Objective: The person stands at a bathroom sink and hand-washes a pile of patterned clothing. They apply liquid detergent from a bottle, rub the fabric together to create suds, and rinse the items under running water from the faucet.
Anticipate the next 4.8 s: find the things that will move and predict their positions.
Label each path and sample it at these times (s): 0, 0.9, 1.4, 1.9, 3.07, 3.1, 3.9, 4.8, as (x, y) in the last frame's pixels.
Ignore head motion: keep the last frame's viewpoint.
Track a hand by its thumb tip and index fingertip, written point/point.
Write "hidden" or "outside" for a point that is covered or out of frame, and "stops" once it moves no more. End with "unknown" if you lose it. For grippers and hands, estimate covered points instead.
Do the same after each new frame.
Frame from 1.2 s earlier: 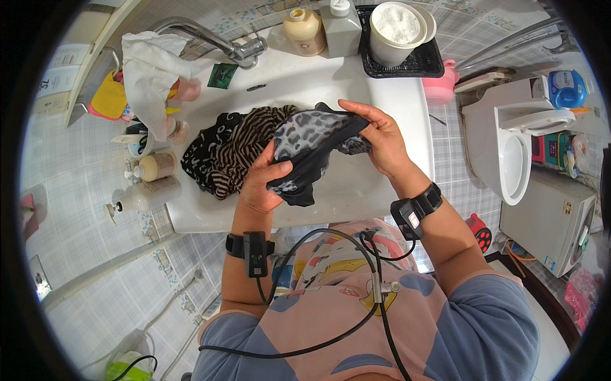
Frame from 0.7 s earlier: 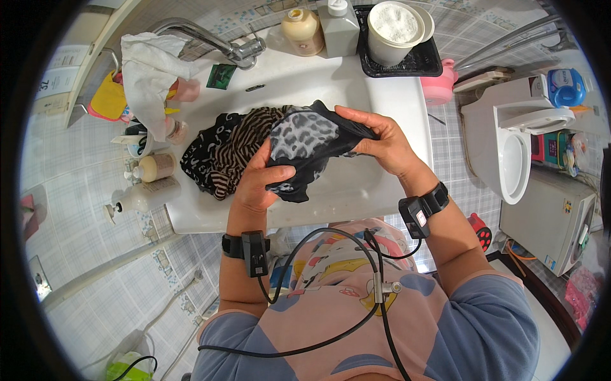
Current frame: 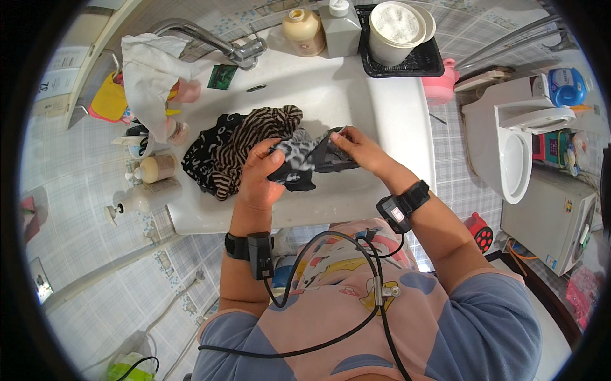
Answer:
gray leopard-print garment: (307, 158) (306, 144) (307, 137) (292, 122) (314, 126) (315, 124) (394, 101) (368, 108)
brown and black striped garment: (248, 141) (248, 141) (248, 141) (248, 141) (248, 141) (248, 141) (248, 141) (231, 153)
left hand: (276, 154)/(285, 138) (261, 147)/(263, 126) (280, 131)/(304, 130) (292, 132)/(303, 123) (274, 126)/(270, 127) (281, 126)/(278, 126) (266, 144)/(275, 139) (298, 156)/(287, 142)
right hand: (335, 132)/(337, 141) (337, 125)/(325, 124) (326, 140)/(304, 120) (284, 141)/(287, 127) (354, 111)/(345, 106) (349, 115)/(342, 108) (400, 122)/(398, 101) (309, 124)/(310, 125)

